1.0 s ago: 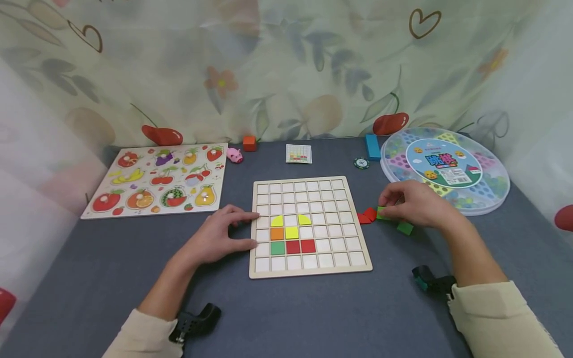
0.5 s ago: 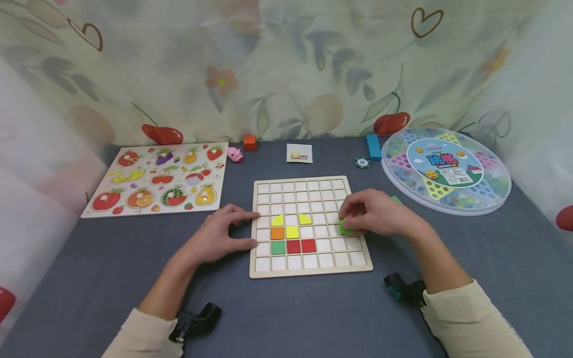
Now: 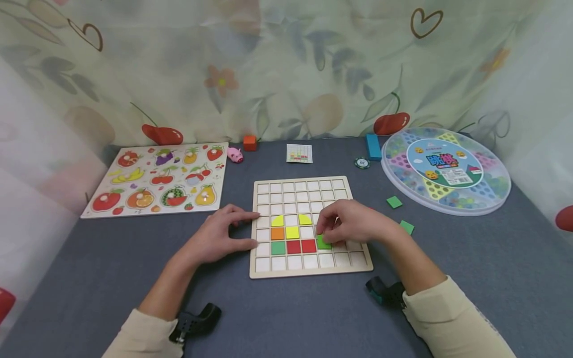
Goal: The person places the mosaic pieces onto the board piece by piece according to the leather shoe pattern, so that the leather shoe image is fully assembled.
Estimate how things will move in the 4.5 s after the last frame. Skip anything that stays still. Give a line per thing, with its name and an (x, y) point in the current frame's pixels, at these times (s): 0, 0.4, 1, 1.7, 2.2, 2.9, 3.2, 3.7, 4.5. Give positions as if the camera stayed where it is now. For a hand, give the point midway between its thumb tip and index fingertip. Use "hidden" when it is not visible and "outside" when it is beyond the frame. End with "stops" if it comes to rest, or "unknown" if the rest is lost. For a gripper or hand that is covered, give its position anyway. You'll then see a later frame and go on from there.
green square tile: (406, 227) (406, 227) (405, 227) (403, 228) (362, 230) (339, 243) stops
right hand: (322, 235) (323, 238) (376, 225) (394, 224) (358, 226) (337, 238) (338, 235) (370, 212) (390, 203)

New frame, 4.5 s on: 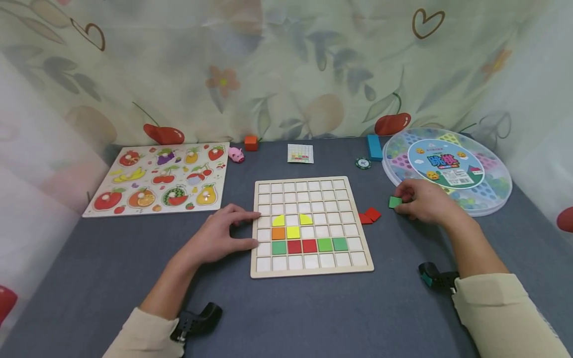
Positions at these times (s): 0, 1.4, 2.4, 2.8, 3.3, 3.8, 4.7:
green square tile: (395, 202) (308, 232) stops
red square tile: (373, 214) hidden hidden hidden hidden (378, 212) (334, 220)
right hand: (391, 204) (308, 226) (327, 220) (352, 215) (359, 217) (372, 214) (330, 216)

